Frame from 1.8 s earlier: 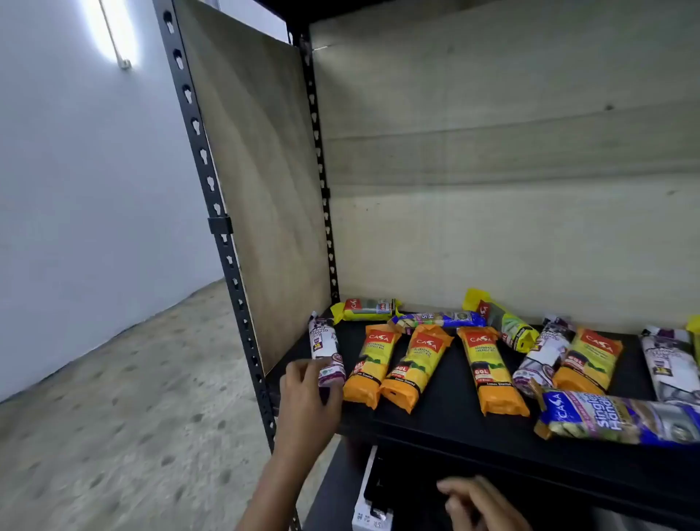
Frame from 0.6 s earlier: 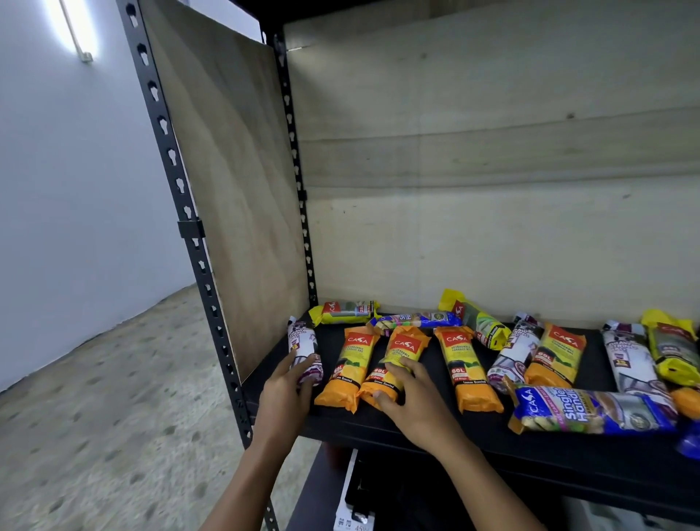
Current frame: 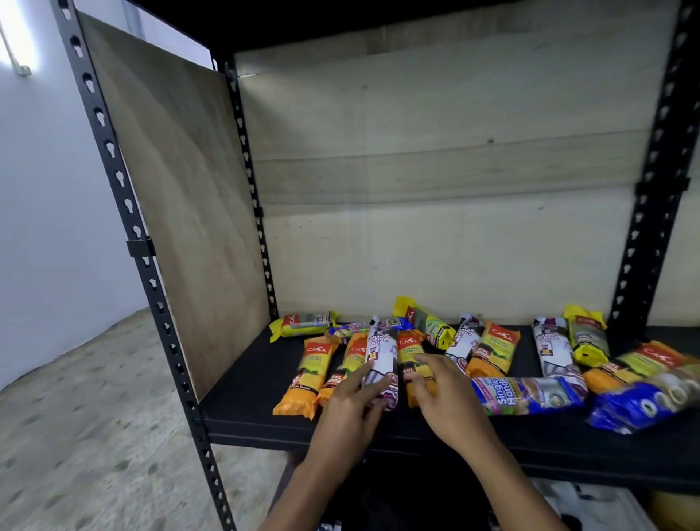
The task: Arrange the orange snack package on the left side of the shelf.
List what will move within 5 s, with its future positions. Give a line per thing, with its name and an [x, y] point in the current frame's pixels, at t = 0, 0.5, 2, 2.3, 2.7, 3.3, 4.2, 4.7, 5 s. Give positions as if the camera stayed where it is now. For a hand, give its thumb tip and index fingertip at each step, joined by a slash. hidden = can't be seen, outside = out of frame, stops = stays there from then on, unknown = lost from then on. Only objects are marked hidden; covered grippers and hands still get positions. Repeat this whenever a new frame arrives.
orange snack package: [307, 376] [307, 376] [277, 372] [258, 373] [253, 372] [255, 366] [253, 374] stops
orange snack package: [347, 367] [347, 367] [314, 365] [289, 369] [281, 372] [279, 369] [285, 374] stops
left hand: [383, 400]/[392, 374] [390, 425]/[395, 394] [274, 408]/[280, 385] [244, 409]/[255, 386] [240, 409]/[249, 385] [250, 412]/[257, 373] [429, 404]/[432, 360] [430, 401]/[433, 360] [430, 397]/[433, 361]
right hand: [414, 371]/[413, 352] [394, 386]/[393, 375] [301, 399]/[306, 362] [275, 402]/[280, 367] [263, 407]/[269, 373] [260, 401]/[272, 363] [479, 356]/[491, 334] [473, 368]/[485, 355] [471, 372]/[484, 363]

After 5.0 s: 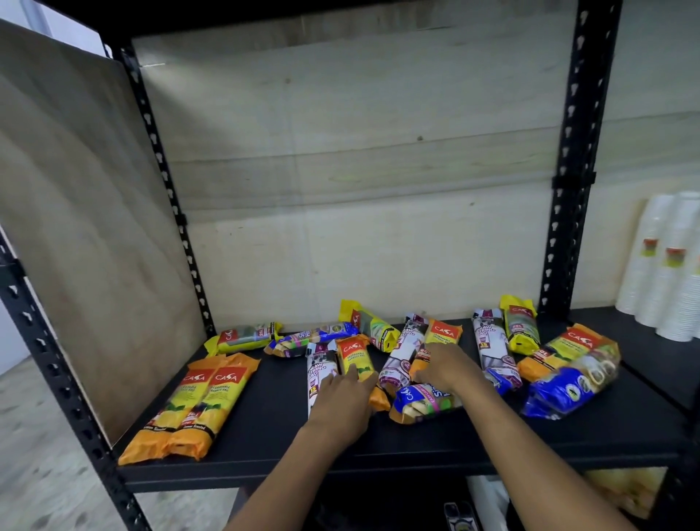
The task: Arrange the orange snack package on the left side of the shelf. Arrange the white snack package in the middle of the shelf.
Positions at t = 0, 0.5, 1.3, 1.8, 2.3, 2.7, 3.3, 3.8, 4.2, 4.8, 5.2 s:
orange snack package: [360, 369] [344, 356] [200, 382] [190, 389] [189, 391] [180, 399] stops
orange snack package: [436, 344] [420, 333] [250, 391] [236, 396] [232, 398] [229, 407] [246, 402] stops
orange snack package: [561, 351] [561, 351] [561, 351] [561, 351] [561, 351] [561, 351] [561, 351] [579, 345] [577, 343] [576, 342] [519, 332]
blue snack package: [443, 397] [443, 397] [443, 397] [443, 397] [443, 397] [443, 397] [443, 397] [472, 389] [456, 393] [461, 396] [457, 398]
left hand: [373, 406]/[375, 367] [342, 384]/[347, 352] [183, 424]/[195, 393] [160, 432]/[178, 398] [171, 439]/[176, 402] [208, 427]/[221, 399] [383, 394]/[392, 389] [491, 378]/[493, 358] [491, 389]/[484, 363] [466, 390]/[463, 364] [347, 387]/[344, 388]
right hand: [414, 374]/[426, 363] [407, 355]/[412, 337] [238, 421]/[248, 384] [214, 437]/[229, 400] [203, 447]/[223, 405] [238, 417]/[250, 387] [420, 370]/[415, 370] [523, 362]/[522, 352] [521, 368]/[532, 355] [540, 369]/[538, 358] [541, 346]/[534, 338]

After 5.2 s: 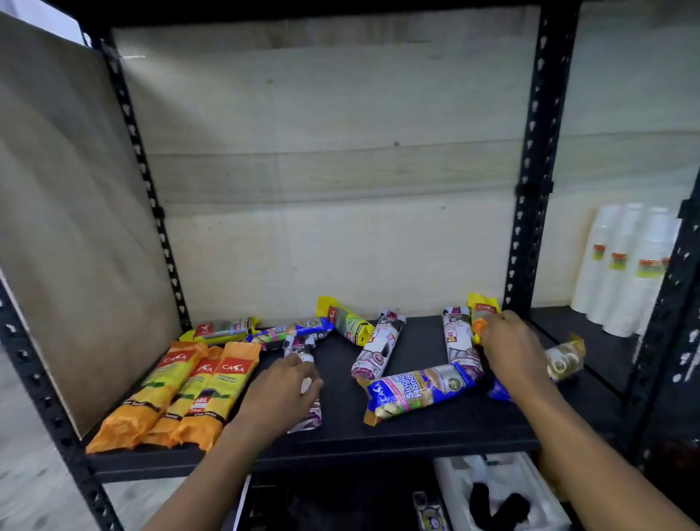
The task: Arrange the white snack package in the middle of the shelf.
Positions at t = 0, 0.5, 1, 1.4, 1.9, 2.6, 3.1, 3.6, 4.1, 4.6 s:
orange snack package: [151, 394] [151, 394] [166, 376] [166, 378] [166, 376] [156, 390] stops
orange snack package: [481, 326] [347, 331] [225, 367] [199, 384] stops
white and purple snack package: [305, 383] [305, 383] [305, 383] [305, 383] [305, 383] [299, 382] [301, 375] [284, 378] [261, 388] [257, 387]
white and purple snack package: [378, 346] [378, 346] [378, 346] [378, 346] [378, 346] [378, 346] [378, 340] [371, 330] [296, 377] [288, 383]
left hand: [320, 376]/[318, 377] [224, 394]/[212, 413] [155, 390]/[153, 399] [151, 412]/[149, 402] [151, 409]/[152, 398] [311, 396]/[308, 374] [329, 416]/[321, 382] [299, 417]/[298, 382] [270, 436]/[273, 397] [268, 435]/[272, 389]
right hand: [500, 338]/[493, 331] [359, 339]/[349, 323] [213, 390]/[205, 368] [173, 417]/[176, 395] [161, 422]/[169, 395] [335, 349]/[343, 334] [348, 366]/[365, 350] [365, 348]/[369, 348] [288, 408]/[293, 394] [269, 415]/[274, 402]

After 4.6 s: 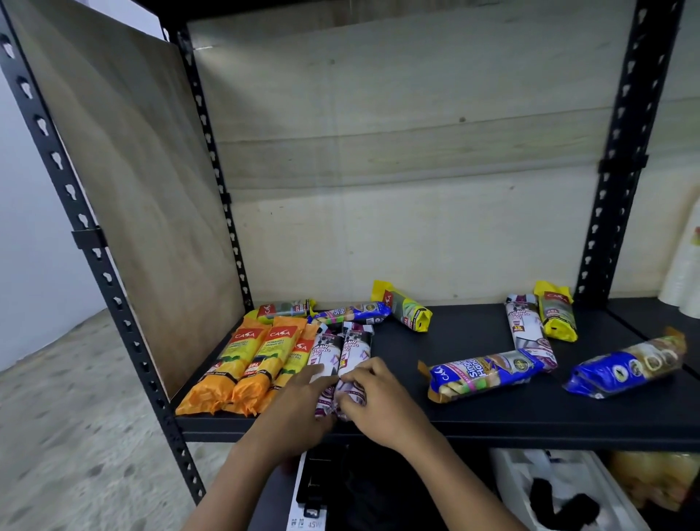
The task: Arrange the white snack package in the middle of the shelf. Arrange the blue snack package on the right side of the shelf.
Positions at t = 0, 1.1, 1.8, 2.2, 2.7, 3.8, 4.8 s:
white and purple snack package: [528, 330] [528, 330] [528, 330] [528, 330] [528, 330] [528, 330] [532, 314]
blue snack package: [483, 373] [483, 373] [483, 373] [483, 373] [483, 373] [483, 373] [500, 372]
blue snack package: [349, 314] [337, 314] [335, 300] [367, 282] [475, 284] [485, 316] [492, 322]
yellow snack package: [281, 310] [290, 306] [290, 288] [308, 262] [414, 301] [462, 325] [460, 322]
left hand: [337, 411]/[338, 368] [296, 307]/[291, 295] [292, 297]/[293, 279] [306, 277]/[310, 253] [391, 303]/[421, 283] [457, 337]/[479, 322] [504, 387]/[503, 353]
right hand: [338, 391]/[341, 379] [347, 311]/[352, 303] [362, 306]/[351, 288] [397, 289]/[384, 270] [470, 297]/[490, 283] [483, 309]/[491, 312] [522, 339]/[535, 333]

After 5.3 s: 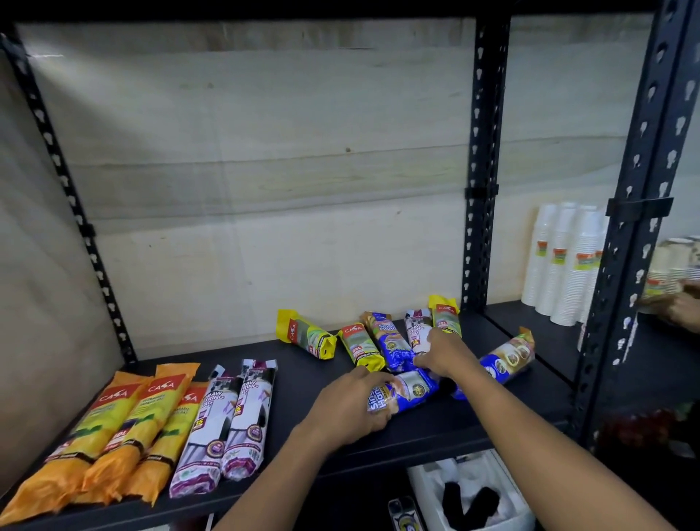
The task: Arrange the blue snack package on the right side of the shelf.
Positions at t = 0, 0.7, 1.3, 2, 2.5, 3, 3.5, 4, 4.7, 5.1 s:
white and purple snack package: [420, 333] [343, 368] [286, 402] [292, 409] stops
blue snack package: [392, 395] [283, 434] [222, 451] [247, 435] [329, 403] [330, 409] [345, 395] stops
blue snack package: [388, 340] [388, 340] [388, 340] [388, 340] [388, 340] [388, 340] [388, 340] [395, 340] [398, 338] [386, 383]
blue snack package: [501, 361] [501, 361] [501, 361] [501, 361] [501, 361] [501, 361] [501, 361] [496, 366] [483, 358] [431, 370]
left hand: [389, 414]/[393, 373] [279, 442]/[302, 393] [208, 452]/[246, 405] [242, 430]/[277, 399] [320, 397]/[350, 385] [321, 391]/[352, 390] [381, 368]/[384, 366] [413, 366]/[414, 326] [400, 362]/[416, 339] [389, 421]/[406, 394]
right hand: [416, 360]/[429, 343] [345, 378]/[354, 353] [287, 420]/[300, 393] [319, 387]/[321, 393] [367, 391]/[366, 397] [360, 405]/[361, 402] [442, 376]/[437, 367] [459, 378]/[486, 344] [476, 385]/[485, 365] [446, 397]/[450, 379]

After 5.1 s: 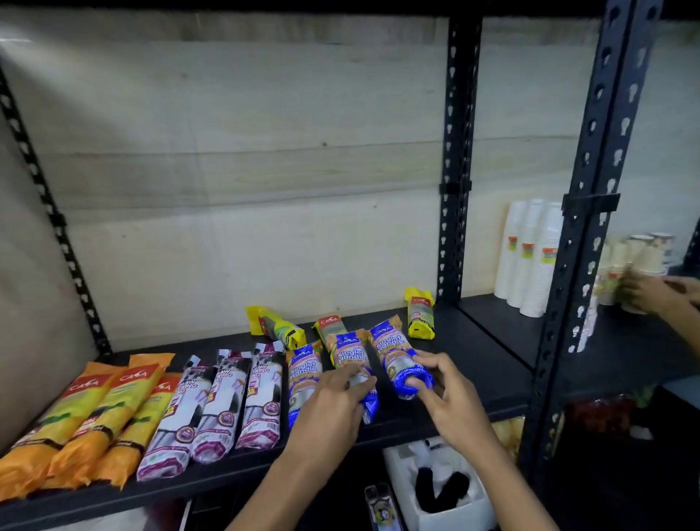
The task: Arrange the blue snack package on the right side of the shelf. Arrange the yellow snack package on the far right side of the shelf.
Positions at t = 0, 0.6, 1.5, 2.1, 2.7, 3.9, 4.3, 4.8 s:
blue snack package: [305, 381] [305, 381] [295, 370] [302, 385] stops
blue snack package: [354, 370] [345, 385] [336, 377] stops
blue snack package: [398, 357] [385, 378] [367, 373] stops
yellow snack package: [331, 332] [331, 332] [331, 332] [331, 332] [323, 324] [349, 301] [423, 339] [450, 372]
yellow snack package: [277, 327] [277, 327] [277, 327] [277, 325] [274, 326] [303, 290] [385, 328] [410, 363]
left hand: [356, 406]/[373, 380] [352, 431]/[366, 401] [345, 405]/[351, 372] [288, 327]/[283, 334] [305, 338]/[282, 318] [316, 324]/[314, 285] [396, 376]/[405, 327] [429, 413]/[438, 357]
right hand: [410, 382]/[414, 365] [395, 403]/[404, 392] [388, 396]/[375, 366] [329, 328]/[339, 342] [319, 335]/[331, 317] [349, 297]/[359, 285] [423, 336]/[426, 328] [448, 368]/[451, 356]

